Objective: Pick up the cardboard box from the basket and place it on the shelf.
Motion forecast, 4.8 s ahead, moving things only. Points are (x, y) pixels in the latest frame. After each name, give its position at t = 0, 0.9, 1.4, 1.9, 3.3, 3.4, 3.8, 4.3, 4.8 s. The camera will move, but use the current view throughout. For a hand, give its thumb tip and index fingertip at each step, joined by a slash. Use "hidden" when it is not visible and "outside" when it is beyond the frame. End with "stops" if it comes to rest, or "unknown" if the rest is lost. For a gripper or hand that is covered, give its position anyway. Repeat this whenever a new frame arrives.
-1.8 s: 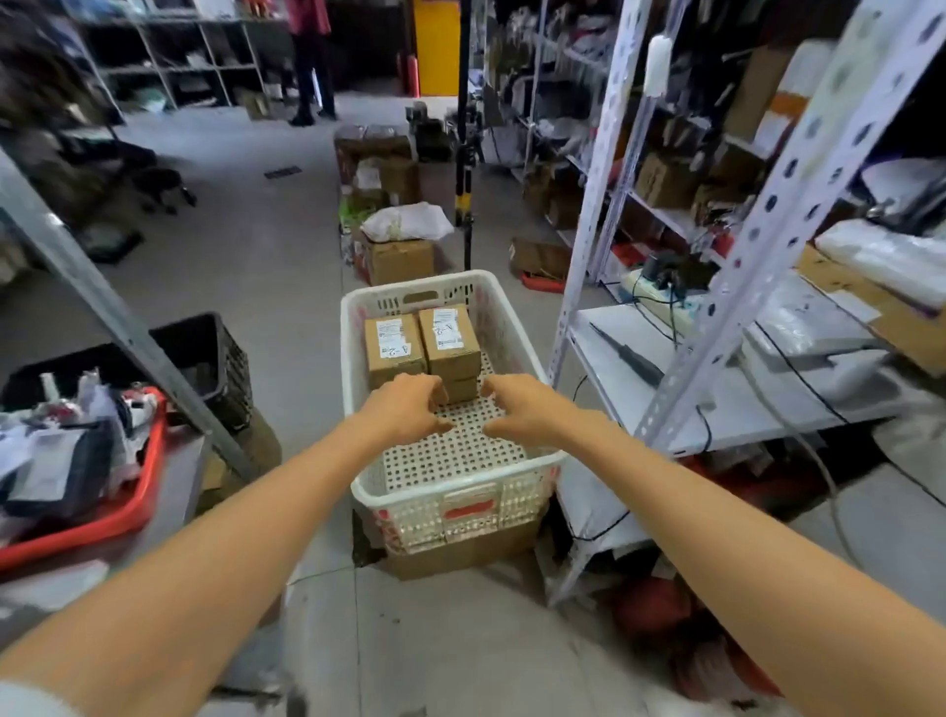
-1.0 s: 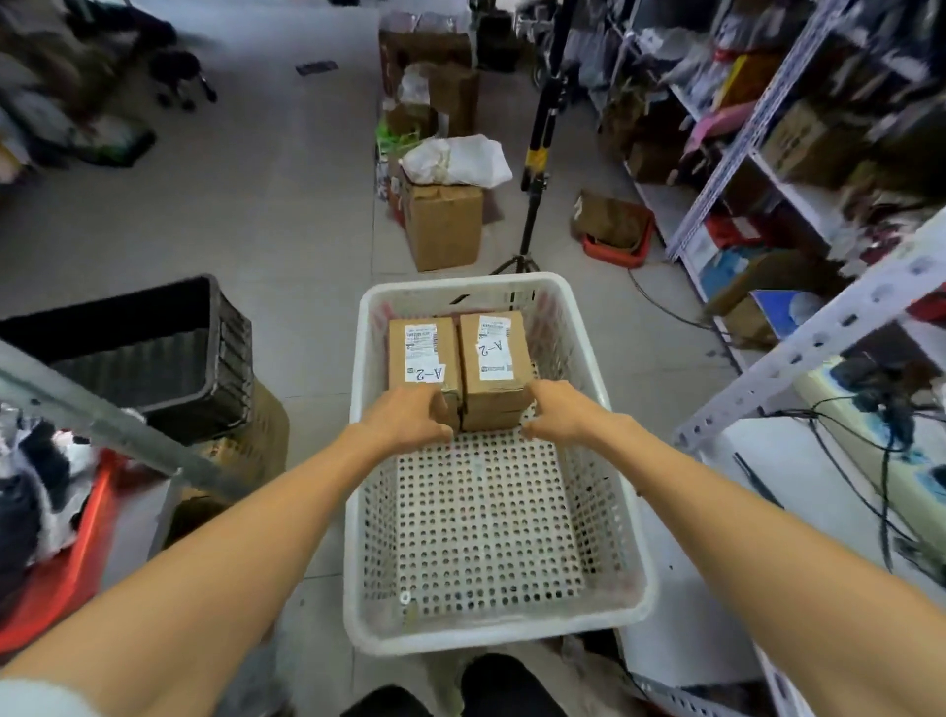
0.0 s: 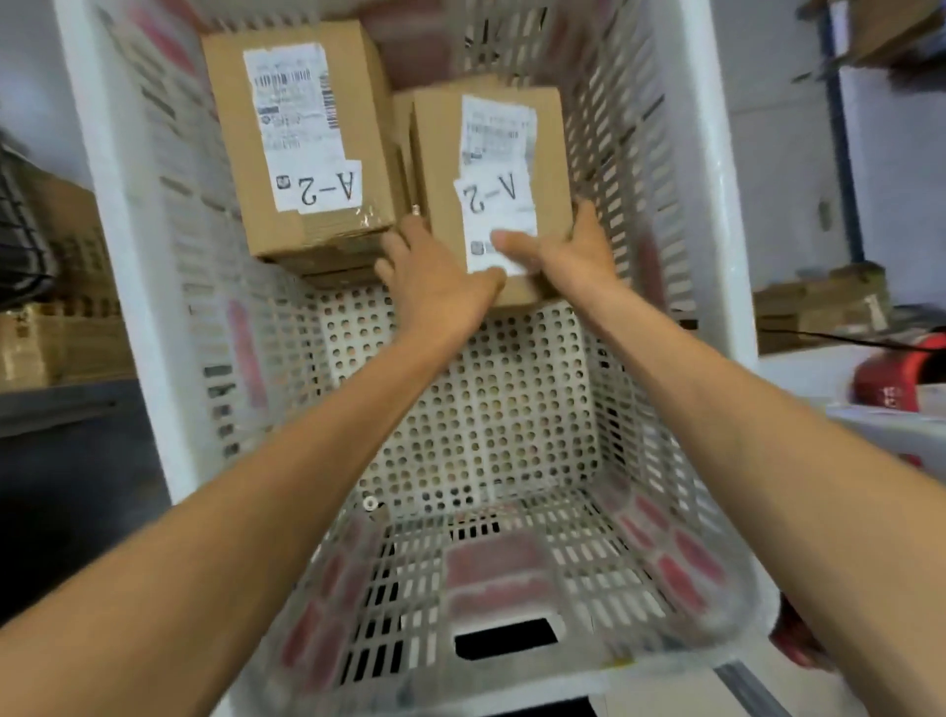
cardboard box labeled A-2: (491, 192) (496, 303) (486, 602) hidden hidden hidden outside outside outside
left hand: (498, 271)/(431, 227) (470, 431)/(377, 249) unknown
right hand: (484, 238)/(547, 201) (524, 390)/(591, 241) unknown

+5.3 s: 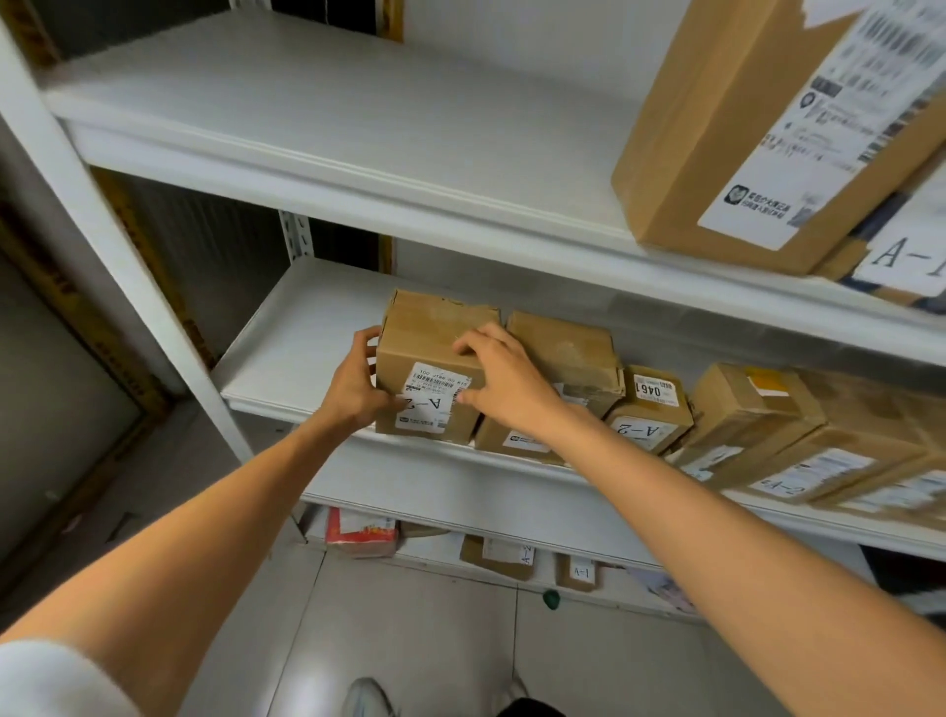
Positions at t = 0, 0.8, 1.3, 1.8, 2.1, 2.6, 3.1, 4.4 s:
left hand: (412, 397)/(384, 332) (225, 561)/(171, 502) outside unknown
right hand: (456, 392)/(451, 344) (283, 500)/(247, 457) outside unknown

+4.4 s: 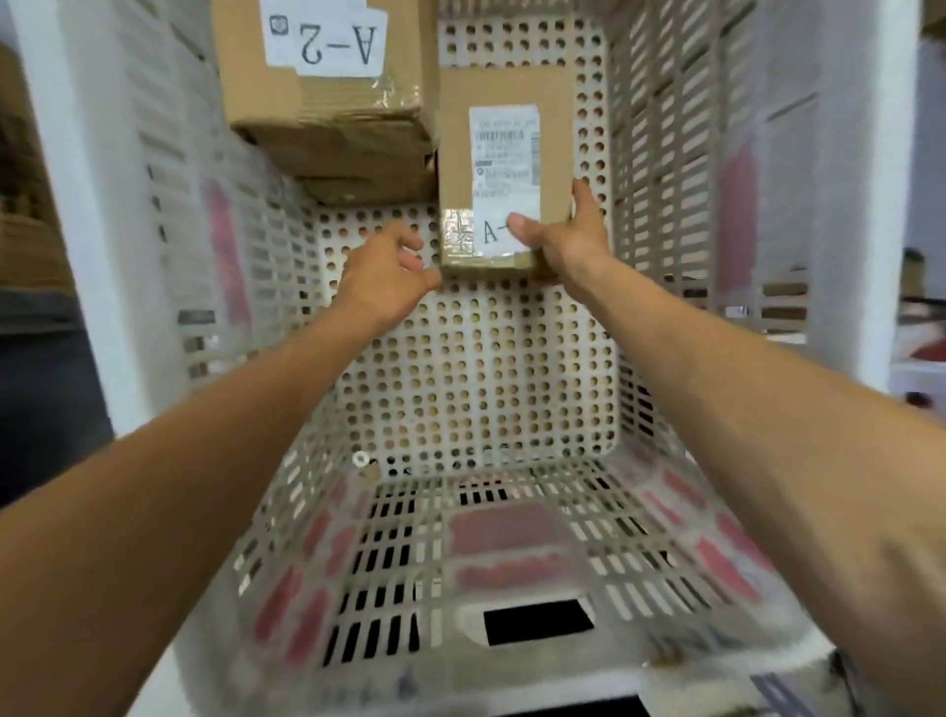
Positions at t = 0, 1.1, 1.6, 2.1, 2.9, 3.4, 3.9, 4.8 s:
cardboard box labeled A-1: (506, 170) (491, 328) hidden hidden hidden hidden hidden hidden
left hand: (439, 267)/(423, 243) (461, 416)/(376, 204) unknown
right hand: (504, 229)/(552, 189) (498, 421)/(614, 242) unknown

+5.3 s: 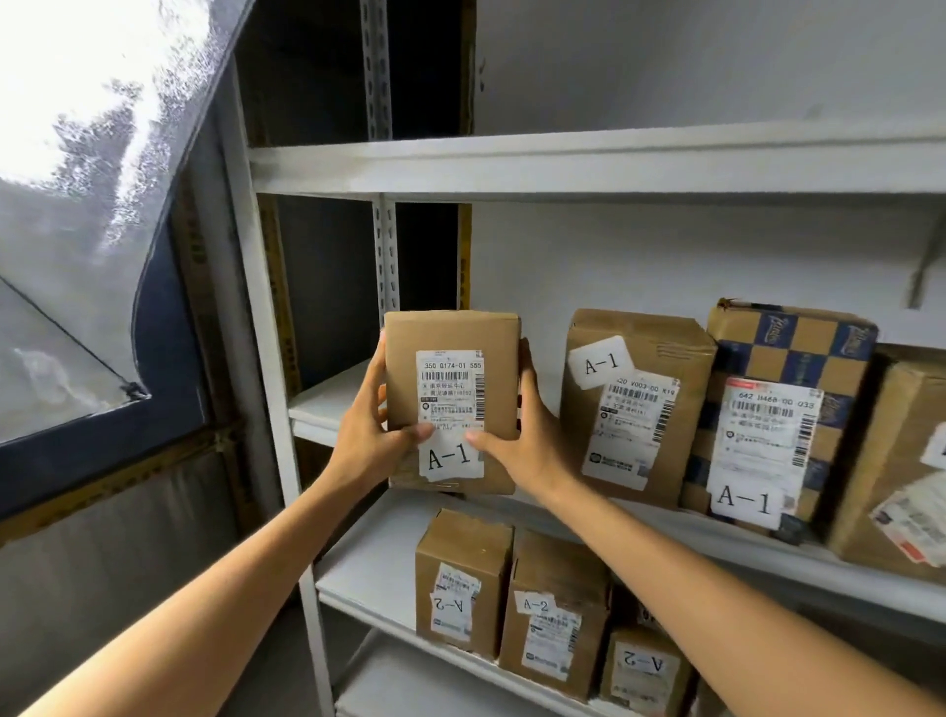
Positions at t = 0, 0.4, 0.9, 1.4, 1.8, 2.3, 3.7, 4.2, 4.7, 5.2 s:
cardboard box labeled A-1: (451, 401) (472, 388) (495, 380) (515, 400) stops
left hand: (432, 423)/(388, 334) (455, 420)/(428, 347) (465, 432)/(427, 351) (240, 618)/(236, 565) outside unknown
right hand: (463, 430)/(513, 361) (490, 414)/(547, 338) (475, 429)/(476, 370) (316, 597)/(289, 546) outside unknown

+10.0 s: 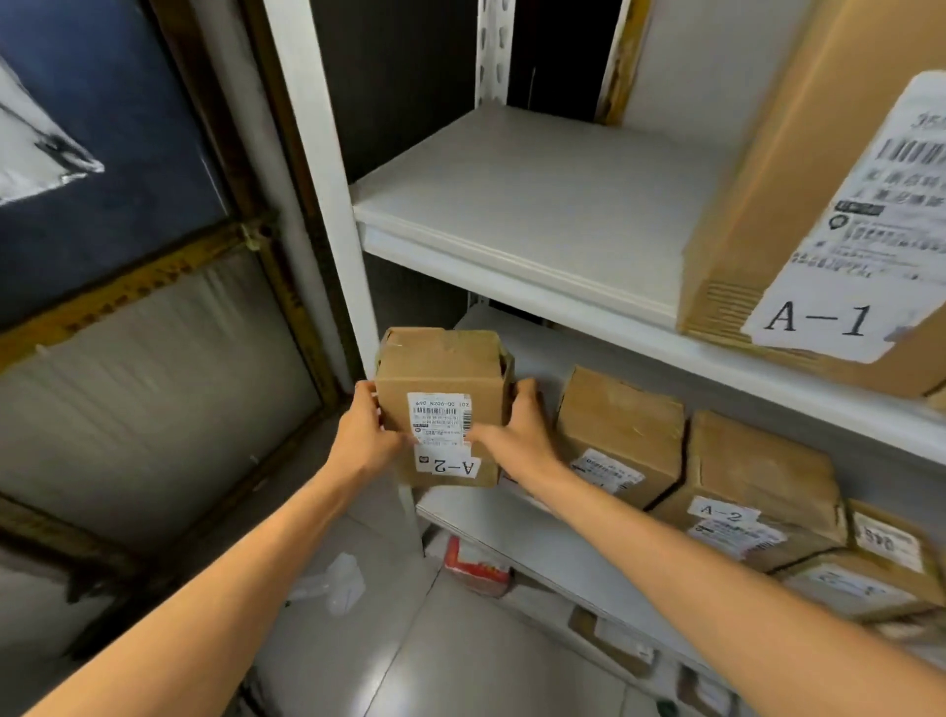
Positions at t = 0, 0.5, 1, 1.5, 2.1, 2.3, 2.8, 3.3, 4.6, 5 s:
cardboard box labeled A-2: (440, 408) (465, 394) (465, 387) (465, 387) hidden hidden hidden hidden hidden hidden
left hand: (416, 437)/(389, 390) (435, 430)/(410, 379) (373, 526)/(370, 467) outside unknown
right hand: (454, 438)/(495, 395) (484, 430)/(519, 377) (472, 524)/(470, 493) outside unknown

